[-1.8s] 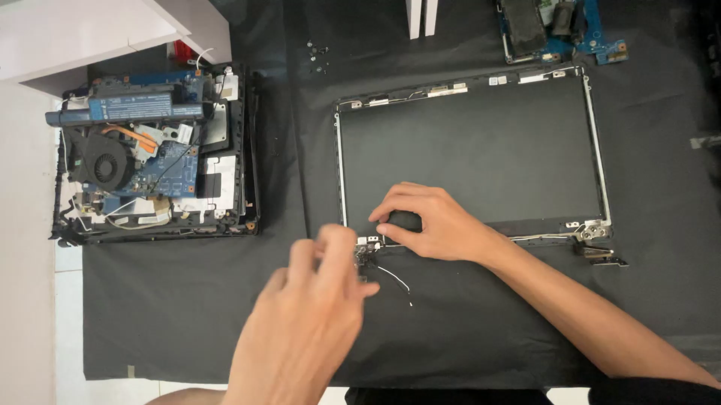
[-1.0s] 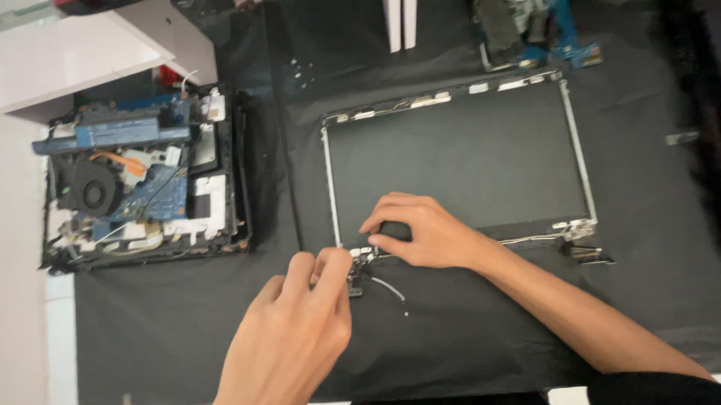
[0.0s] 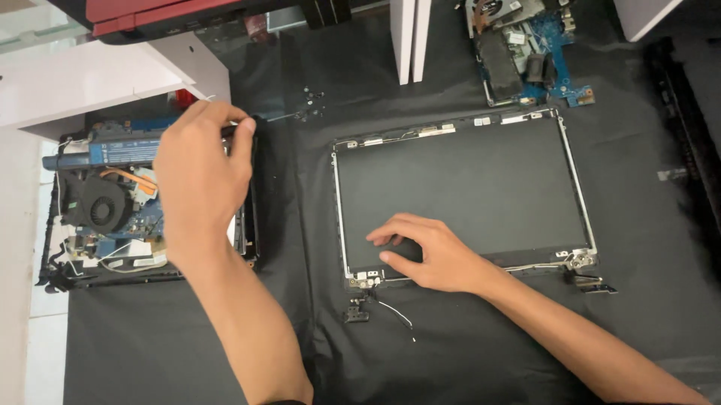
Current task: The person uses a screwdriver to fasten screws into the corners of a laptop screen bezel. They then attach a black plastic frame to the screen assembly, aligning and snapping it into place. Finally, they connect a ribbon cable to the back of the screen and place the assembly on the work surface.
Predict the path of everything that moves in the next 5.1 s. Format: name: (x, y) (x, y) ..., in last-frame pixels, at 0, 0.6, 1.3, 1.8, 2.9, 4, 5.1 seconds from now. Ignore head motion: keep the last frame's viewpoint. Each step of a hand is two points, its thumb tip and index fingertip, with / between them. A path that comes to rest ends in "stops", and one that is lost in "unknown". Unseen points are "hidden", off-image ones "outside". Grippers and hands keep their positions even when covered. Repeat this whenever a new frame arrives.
black-handled precision screwdriver: (242, 126) (242, 130) (311, 196) (312, 198) stops
bunch of small black screws: (304, 114) (303, 121) (378, 213) (379, 216) (381, 220) stops
left hand: (248, 118)/(239, 120) (251, 123)/(241, 126) (307, 186)/(294, 186) (305, 186)/(292, 186) (307, 193)/(296, 190) stops
right hand: (384, 257)/(370, 241) (385, 256)/(374, 242) (398, 229)/(387, 214) (401, 225)/(391, 216) (400, 225)/(394, 220) (405, 218)/(397, 222) (402, 223)/(400, 221)

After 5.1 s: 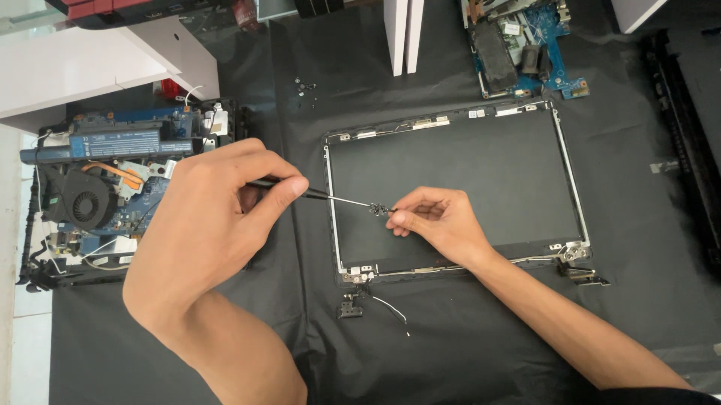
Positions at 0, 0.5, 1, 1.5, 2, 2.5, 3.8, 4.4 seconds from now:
black-handled precision screwdriver: (308, 192) (310, 192) (309, 192) (305, 208) (305, 245) (305, 280) (339, 282) hidden
bunch of small black screws: (380, 209) (380, 207) (380, 207) (377, 225) (329, 280) (334, 285) hidden hidden
left hand: (302, 183)/(292, 177) (302, 183)/(292, 177) (301, 184)/(293, 175) (299, 210)/(290, 199) (290, 268)/(275, 270) (301, 279)/(288, 284) (317, 322)/(316, 308) (323, 313)/(291, 321)
right hand: (397, 214)/(394, 212) (398, 214)/(393, 211) (399, 212)/(392, 208) (395, 231)/(389, 222) (376, 264)/(363, 224) (376, 256)/(364, 227) (378, 243)/(367, 231) (379, 243)/(368, 233)

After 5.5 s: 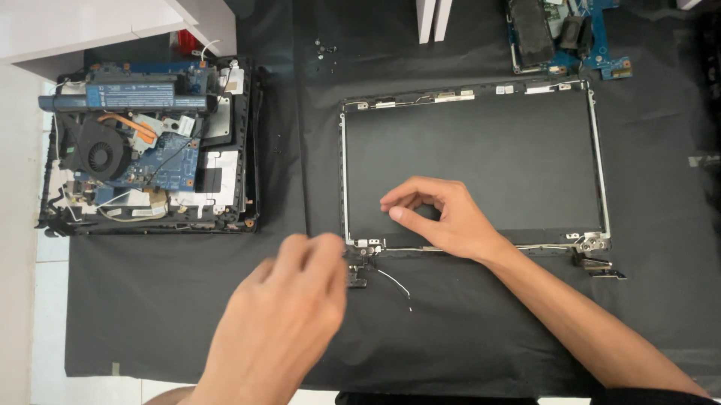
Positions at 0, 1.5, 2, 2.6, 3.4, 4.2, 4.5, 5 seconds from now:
black-handled precision screwdriver: hidden (211, 85) (250, 57) (265, 57) (330, 126) (327, 134) (329, 137) (332, 138)
bunch of small black screws: hidden (300, 70) (300, 47) (313, 49) (404, 145) (403, 153) stops
left hand: (317, 278)/(307, 277) (207, 80)/(182, 73) (247, 49)/(236, 54) (264, 49)/(253, 52) (324, 111)/(310, 110) (321, 121)/(307, 119) (323, 126)/(310, 122) (326, 126)/(313, 125)
right hand: (394, 212)/(385, 202) (394, 209)/(386, 201) (396, 208)/(387, 201) (397, 209)/(386, 202) (422, 171)/(410, 156) (420, 174)/(413, 167) stops

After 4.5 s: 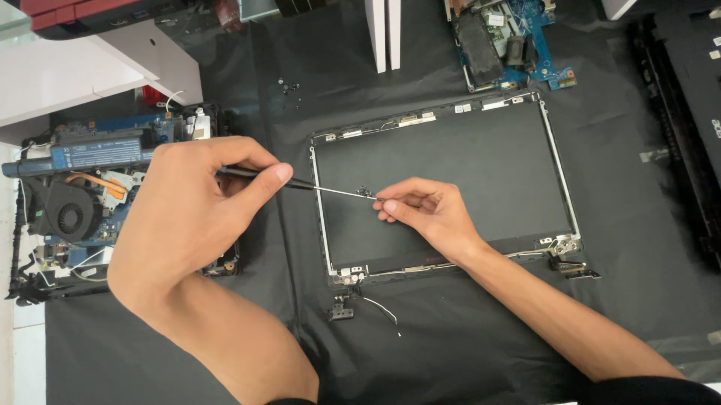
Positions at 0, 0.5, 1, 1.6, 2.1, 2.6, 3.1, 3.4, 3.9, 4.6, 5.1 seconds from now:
black-handled precision screwdriver: (291, 182) (293, 184) (295, 186) (313, 189) (454, 182) (275, 142) (290, 146) (388, 159) (538, 214) (556, 229) hidden
bunch of small black screws: (365, 191) (366, 192) (366, 192) (387, 198) (525, 191) (373, 121) (388, 125) (470, 150) (567, 221) (572, 229) hidden
left hand: (283, 173)/(271, 170) (286, 174)/(274, 173) (288, 176)/(276, 175) (305, 187)/(293, 184) (447, 187)/(437, 174) (262, 141)/(247, 127) (279, 142)/(262, 131) (379, 159)/(369, 142) (534, 218)/(516, 211) (530, 234)/(533, 230) (591, 235)/(579, 243)
right hand: (389, 205)/(380, 197) (390, 205)/(382, 197) (391, 206)/(384, 196) (398, 208)/(392, 200) (517, 208)/(512, 179) (563, 269)/(580, 200) (546, 258)/(555, 205) (550, 250)/(549, 215) (561, 241)/(554, 226) (557, 245)/(551, 228) (552, 252)/(551, 226)

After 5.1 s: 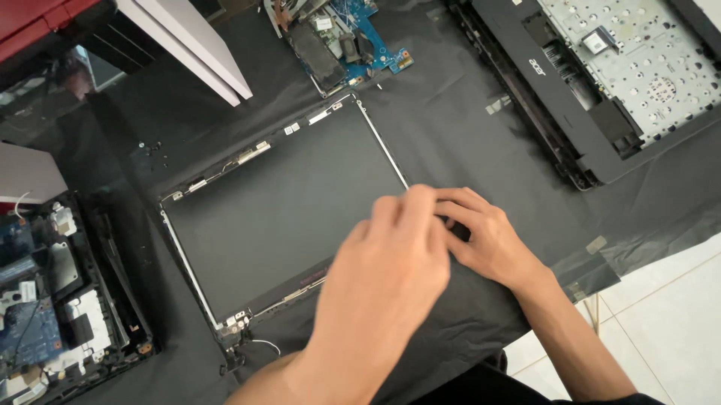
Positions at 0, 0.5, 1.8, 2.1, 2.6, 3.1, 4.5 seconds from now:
left hand: (423, 223)/(413, 234) (433, 226)/(421, 222) (417, 244)/(421, 231) (421, 240)/(421, 225) (407, 241)/(409, 227) (391, 251)/(397, 240) (13, 186)/(12, 201)
right hand: (436, 230)/(426, 207) (435, 234)/(425, 206) (434, 235)/(423, 208) (434, 234)/(424, 207) (430, 235)/(424, 212) (430, 233)/(423, 209) (361, 201)/(382, 200)

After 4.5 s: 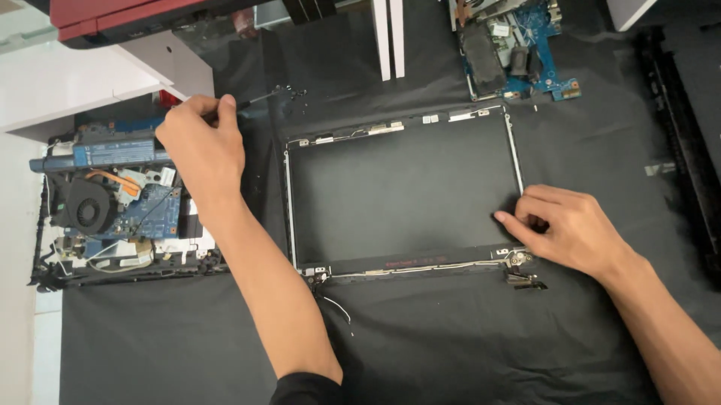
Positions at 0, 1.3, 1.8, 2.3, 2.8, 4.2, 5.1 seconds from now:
black-handled precision screwdriver: (240, 106) (476, 171) (472, 173) (451, 166) (163, 176) (453, 178) (497, 185)
bunch of small black screws: (276, 90) (523, 195) (522, 196) (531, 185) (239, 145) (515, 187) (539, 194)
left hand: (228, 94)/(219, 107) (479, 158)/(459, 157) (476, 157)/(458, 156) (453, 157)/(434, 151) (144, 177)/(134, 183) (445, 170)/(436, 161) (496, 179)/(479, 179)
right hand: (502, 216)/(525, 224) (531, 213)/(522, 192) (532, 214)/(524, 195) (532, 211)/(525, 199) (386, 137)/(379, 129) (520, 205)/(511, 191) (520, 205)/(511, 190)

